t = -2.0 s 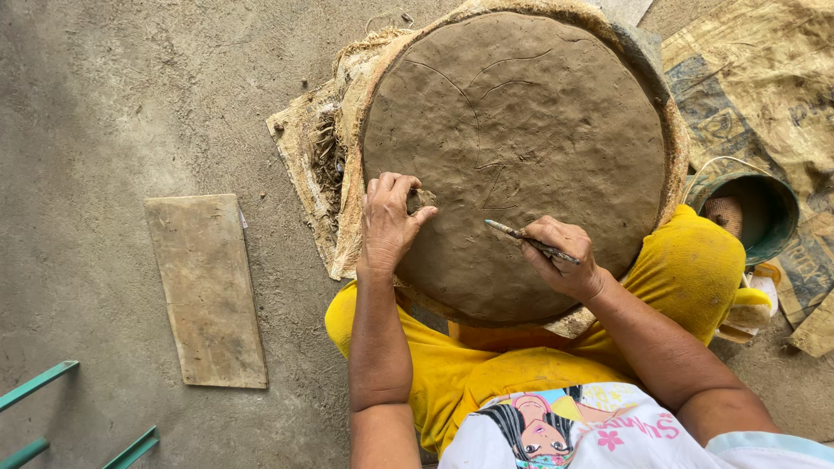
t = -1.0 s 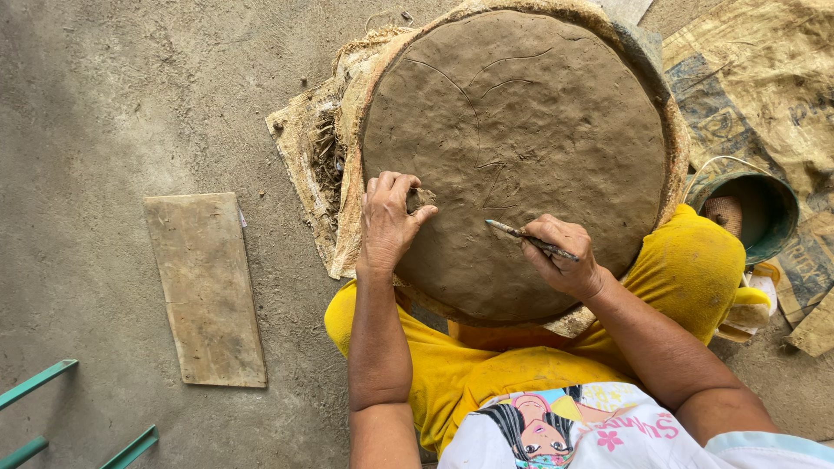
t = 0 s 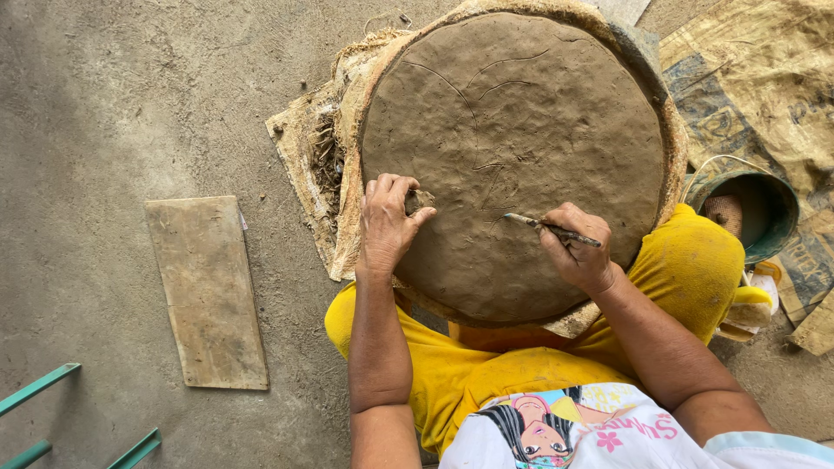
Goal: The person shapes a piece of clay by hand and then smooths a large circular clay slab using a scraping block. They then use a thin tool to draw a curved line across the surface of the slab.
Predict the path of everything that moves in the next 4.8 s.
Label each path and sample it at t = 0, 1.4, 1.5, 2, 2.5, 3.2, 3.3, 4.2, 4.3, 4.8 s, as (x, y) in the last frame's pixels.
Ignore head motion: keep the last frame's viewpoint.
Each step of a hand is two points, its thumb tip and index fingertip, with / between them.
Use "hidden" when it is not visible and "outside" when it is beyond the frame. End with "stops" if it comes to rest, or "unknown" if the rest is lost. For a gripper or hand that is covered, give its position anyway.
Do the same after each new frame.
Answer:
thin pointed clay tool: (553, 229) (524, 249) (523, 249) (520, 255) (527, 253) (524, 252) (525, 252) (541, 265) (543, 266) (547, 279)
right hand: (544, 228)/(546, 223) (518, 249)/(519, 241) (517, 249)/(518, 241) (514, 254)/(515, 245) (519, 252)/(521, 242) (518, 252)/(518, 242) (520, 254)/(520, 243) (536, 265)/(537, 255) (538, 267)/(539, 258) (543, 279)/(545, 271)

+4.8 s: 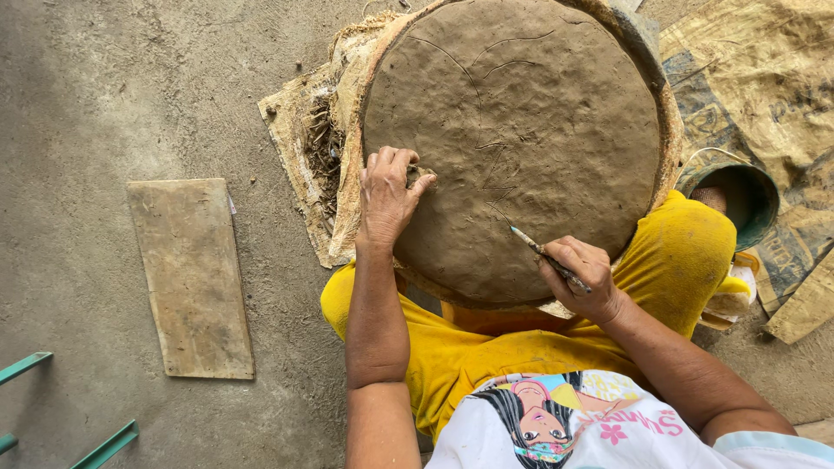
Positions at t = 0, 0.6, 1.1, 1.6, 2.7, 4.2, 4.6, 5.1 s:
thin pointed clay tool: (547, 258) (551, 282) (550, 323) (590, 333) (676, 207) (672, 112) (681, 103) (674, 105)
hand-sized lump of brown clay: (414, 175) (413, 175) (413, 180) (416, 185) (406, 183) (362, 190) (361, 187) (357, 197)
left hand: (434, 181)/(415, 161) (433, 178)/(414, 159) (432, 179)/(410, 164) (424, 175)/(404, 166) (412, 203)/(397, 172) (370, 183)/(350, 160) (362, 173)/(335, 152) (320, 188)/(340, 167)
right hand: (543, 259)/(545, 250) (544, 283)/(548, 274) (543, 324)/(544, 316) (580, 331)/(582, 327) (662, 207)/(674, 193) (644, 131)/(660, 110) (648, 128)/(666, 109) (644, 121)/(658, 104)

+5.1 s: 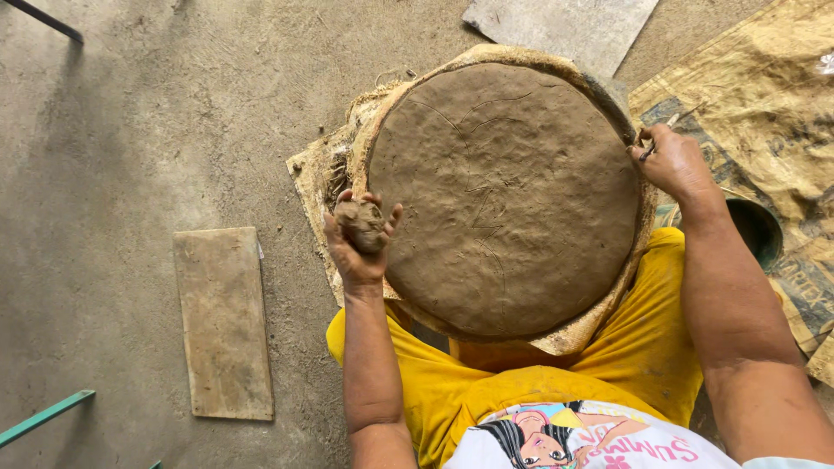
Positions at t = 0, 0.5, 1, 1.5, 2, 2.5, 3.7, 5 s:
hand-sized lump of brown clay: (361, 224) (376, 227) (371, 217) (368, 206) (350, 211) (359, 201) (390, 205) (375, 188)
left hand: (329, 216)/(348, 199) (358, 201)/(360, 191) (383, 205)/(361, 183) (385, 214)/(345, 180) (341, 216)/(342, 187) (330, 222)/(350, 188) (400, 220)/(379, 184) (352, 204)/(352, 172)

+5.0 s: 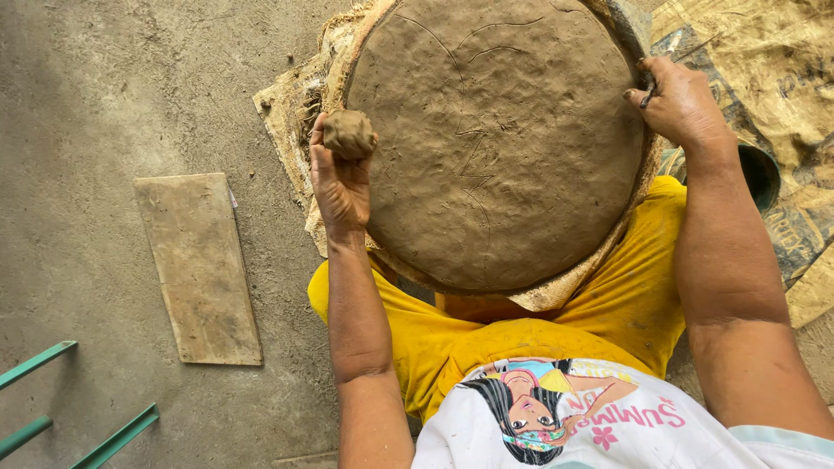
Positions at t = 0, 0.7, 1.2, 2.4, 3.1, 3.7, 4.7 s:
thin pointed clay tool: (655, 81) (659, 78) (656, 73) (665, 60) (648, 77) (519, 124) (538, 111)
hand-sized lump of brown clay: (348, 134) (348, 164) (339, 157) (365, 138) (366, 146) (467, 138) (485, 140)
left hand: (321, 153)/(321, 115) (342, 153)/(340, 140) (322, 169)/(339, 118) (365, 150)/(359, 111) (376, 135)/(353, 108) (450, 148)/(438, 104) (459, 157)/(436, 103)
right hand: (628, 95)/(646, 68) (633, 95)/(648, 67) (628, 95)/(644, 65) (643, 74)/(657, 39) (634, 60)/(613, 54) (484, 164)/(489, 121) (495, 162)/(500, 125)

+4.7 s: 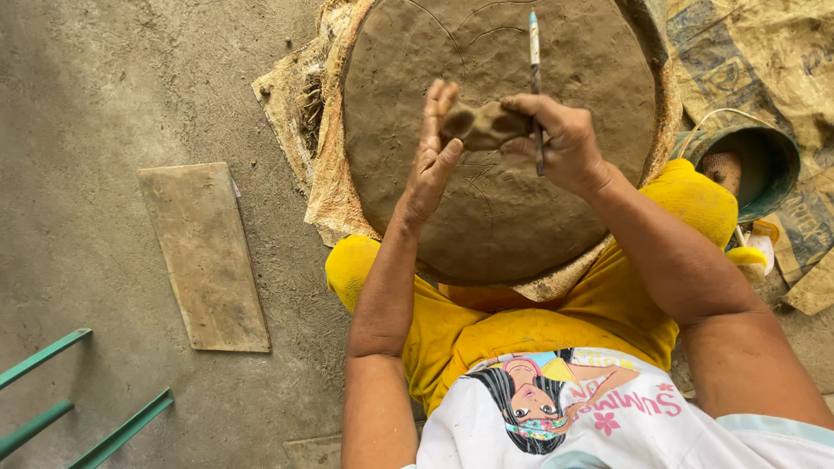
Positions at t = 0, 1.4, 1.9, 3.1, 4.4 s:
thin pointed clay tool: (537, 94) (508, 131) (470, 164) (424, 205) (424, 205)
hand-sized lump of brown clay: (483, 125) (458, 140) (356, 153) (483, 145) (421, 145)
left hand: (458, 143)/(433, 89) (472, 147)/(412, 83) (320, 128)/(309, 111) (461, 157)/(461, 131) (466, 155)/(414, 106)
right hand: (495, 148)/(499, 109) (486, 161)/(483, 149) (480, 190)/(459, 177) (501, 127)/(494, 113) (491, 165)/(484, 103)

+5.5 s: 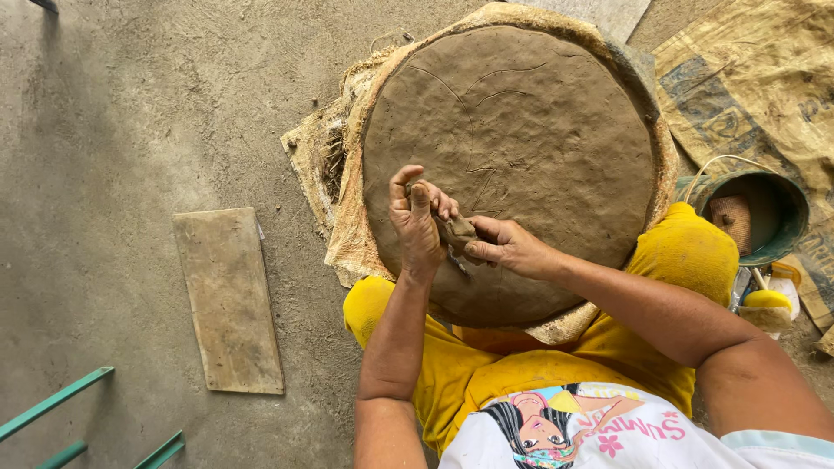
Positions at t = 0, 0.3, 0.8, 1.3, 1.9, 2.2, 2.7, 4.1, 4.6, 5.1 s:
hand-sized lump of brown clay: (446, 221) (452, 209) (450, 221) (444, 205) (438, 219) (440, 221) (438, 216) (382, 195) (421, 178) (436, 180)
small piece of brown clay: hidden hidden hidden hidden hidden hidden hidden (515, 197) (558, 144) (618, 133)
left hand: (418, 192)/(420, 172) (424, 202)/(403, 151) (420, 205)/(432, 166) (441, 196)/(414, 160) (428, 193)/(419, 169) (430, 195)/(423, 171) (447, 200)/(428, 152) (336, 198)/(353, 159) (438, 178)/(394, 155) (448, 186)/(411, 163)
right hand: (467, 247)/(455, 235) (476, 227)/(468, 214) (472, 241)/(463, 244) (472, 244)/(467, 196) (476, 255)/(467, 208) (467, 254)/(458, 237) (477, 240)/(465, 242) (504, 193)/(498, 192) (563, 150)/(564, 132) (611, 136)/(625, 114)

